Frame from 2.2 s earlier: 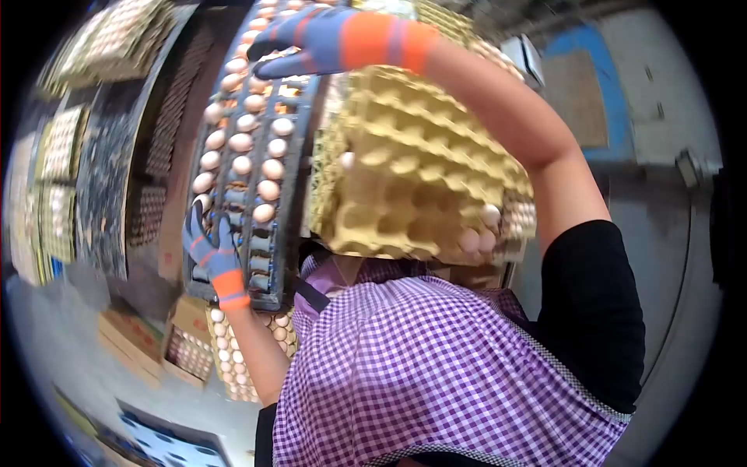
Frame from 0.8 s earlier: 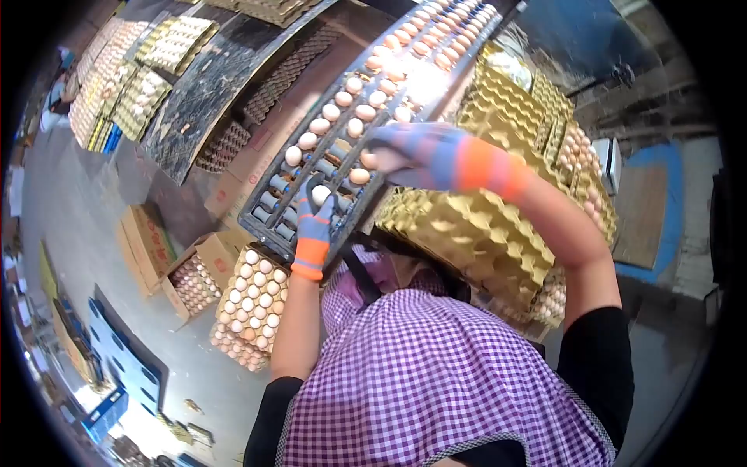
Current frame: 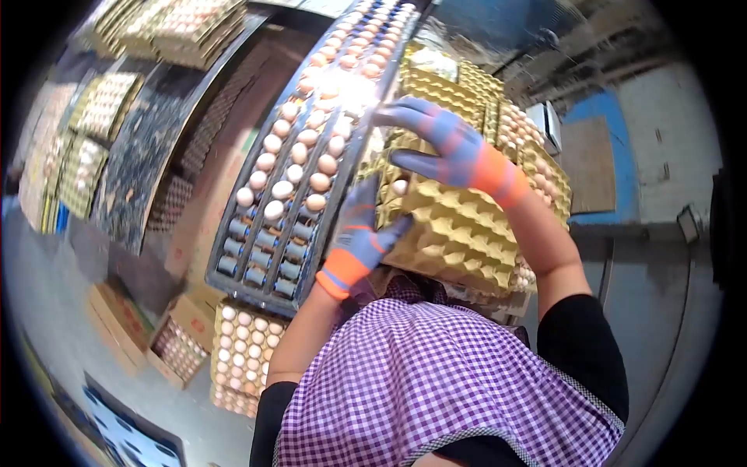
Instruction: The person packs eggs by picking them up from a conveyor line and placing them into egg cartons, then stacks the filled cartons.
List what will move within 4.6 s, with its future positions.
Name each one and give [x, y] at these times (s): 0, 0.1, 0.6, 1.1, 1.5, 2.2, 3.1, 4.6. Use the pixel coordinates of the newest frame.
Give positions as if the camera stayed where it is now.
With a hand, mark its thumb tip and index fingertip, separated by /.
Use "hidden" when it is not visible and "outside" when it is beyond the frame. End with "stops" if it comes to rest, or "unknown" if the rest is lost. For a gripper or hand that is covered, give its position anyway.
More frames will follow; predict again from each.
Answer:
yellow pulp egg tray: [453, 222] [466, 208] [588, 133] [452, 94] [436, 114] [436, 107] stops
pale egg: hidden hidden [437, 140] [437, 140] [437, 140] [458, 138] [363, 218] hidden
left hand: [399, 220]/[373, 180] [431, 228]/[408, 181] [566, 206]/[588, 181] [333, 224]/[304, 197] [364, 199]/[337, 173] [472, 144]/[473, 125] [359, 226]/[352, 211] [305, 251]/[297, 231]
right hand: [396, 163]/[378, 125] [480, 191]/[484, 152] [585, 201]/[583, 166] [455, 131]/[453, 102] [435, 138]/[436, 121] [496, 173]/[495, 158] [483, 155]/[476, 140] [328, 180]/[304, 169]

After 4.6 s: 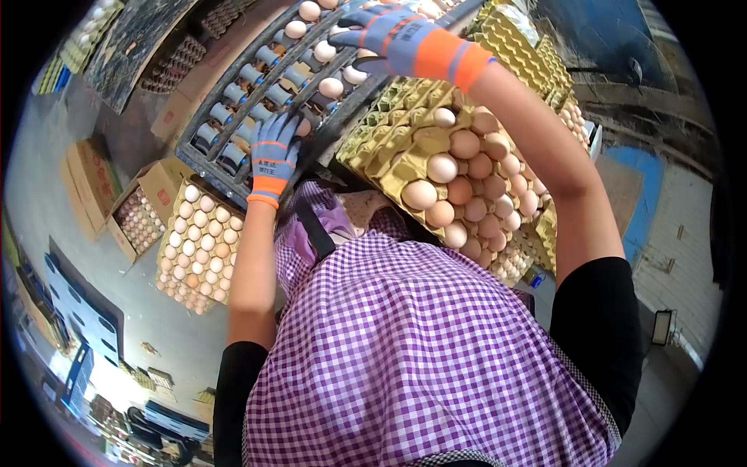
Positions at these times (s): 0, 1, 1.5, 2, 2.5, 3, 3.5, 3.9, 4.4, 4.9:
pale egg: [419, 195] [432, 169] [447, 148] [466, 123] hidden hidden hidden hidden hidden hidden
pale pink egg: [495, 146] [495, 146] [495, 146] [495, 146] [502, 118] hidden hidden hidden hidden hidden
light brown egg: [516, 185] [516, 185] [516, 185] [516, 185] [516, 185] [516, 185] [516, 185] [516, 185] [516, 185] [540, 136]
pale egg: [530, 167] [530, 167] [530, 167] [530, 167] [530, 167] [530, 167] [530, 167] [530, 167] [571, 190] [567, 231]
pale egg: [538, 184] [538, 184] [538, 184] [538, 184] [538, 184] [538, 184] [538, 184] [538, 184] [538, 184] [580, 207]
left hand: [298, 144]/[296, 116] [446, 187]/[454, 163] [485, 137]/[496, 102] [517, 122]/[523, 102] [493, 152]/[493, 133] [286, 97]/[266, 82] [278, 120]/[253, 83] [526, 172]/[549, 150] [547, 181]/[547, 171] [546, 160]/[552, 132]
right hand: [360, 63]/[336, 39] [468, 156]/[485, 140] [498, 114]/[507, 97] [575, 170]/[571, 144] [532, 161]/[538, 136] [308, 72]/[299, 45] [381, 15]/outside [563, 179]/[576, 161] [575, 196]/[571, 185] [590, 220]/[584, 199]

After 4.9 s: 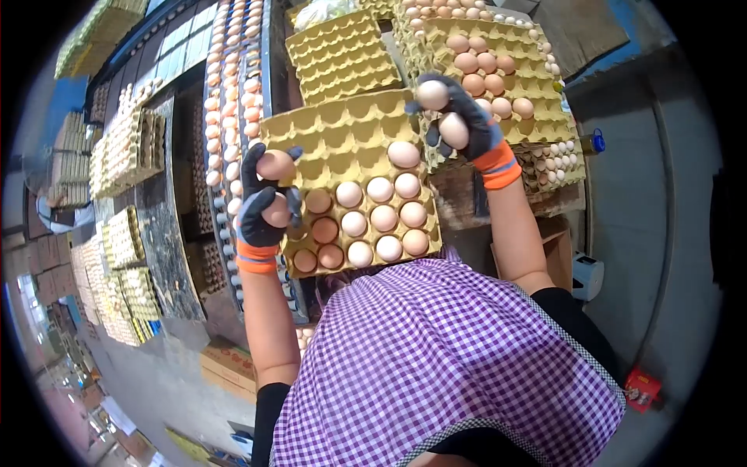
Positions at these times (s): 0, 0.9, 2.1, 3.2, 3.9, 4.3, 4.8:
brown egg: [324, 230] [324, 230] [324, 230] [273, 241] hidden hidden hidden
light brown egg: [305, 260] [305, 260] [305, 260] [305, 260] [264, 276] [274, 269] hidden
brown egg: [330, 256] [330, 256] [330, 256] [330, 256] [261, 254] [270, 246] hidden
left hand: [277, 185]/[281, 145] [233, 272]/[223, 274] [283, 234]/[266, 206] [267, 261]/[264, 228] [266, 292]/[248, 277] [280, 278]/[264, 274] [292, 291]/[275, 276]
right hand: [446, 92]/[422, 85] [214, 256]/[194, 245] [336, 171]/[319, 139] [348, 219]/[346, 203] [255, 277]/[234, 253] [268, 256]/[256, 239] [225, 234]/[204, 229]

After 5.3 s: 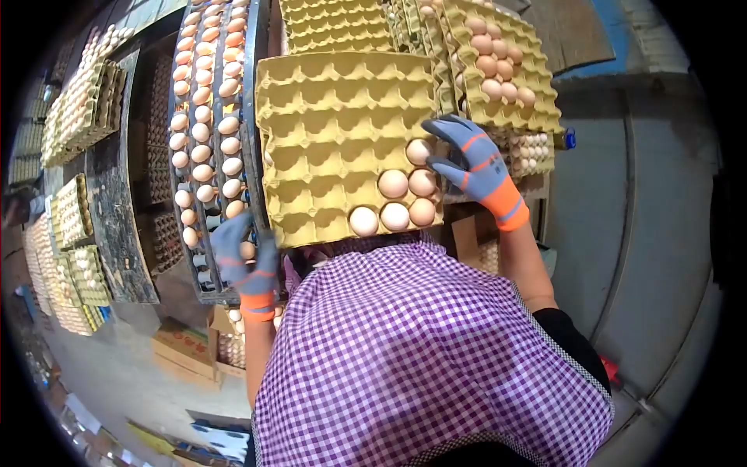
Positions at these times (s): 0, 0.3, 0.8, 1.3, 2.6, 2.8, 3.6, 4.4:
yellow pulp egg tray: [348, 146] [348, 146] [348, 146] [348, 146] [348, 146] [348, 146] [348, 143] [367, 138]
pale pink egg: [419, 152] [428, 150] [430, 194] [430, 236] hidden hidden hidden hidden
light brown egg: [393, 183] [393, 183] [393, 182] [347, 182] hidden hidden hidden hidden
white egg: [364, 221] [367, 221] [353, 219] [338, 218] hidden hidden hidden hidden
pale egg: [394, 216] [394, 216] [394, 216] [394, 216] [204, 253] [213, 249] hidden hidden
light brown egg: [421, 211] [421, 211] [421, 211] [421, 211] [200, 242] [226, 234] hidden hidden
left hand: [276, 239]/[248, 219] [366, 238]/[373, 205] [390, 197]/[392, 162] [331, 184]/[342, 165] [208, 255]/[193, 257] [222, 256]/[203, 257] [293, 204]/[257, 173] [283, 179]/[255, 150]
right hand: [433, 163]/[428, 127] [438, 162]/[434, 132] [428, 195]/[428, 173] [428, 204]/[434, 188] [207, 253]/[188, 227] [206, 240]/[197, 222] [341, 167]/[334, 113] [394, 244]/[365, 192]

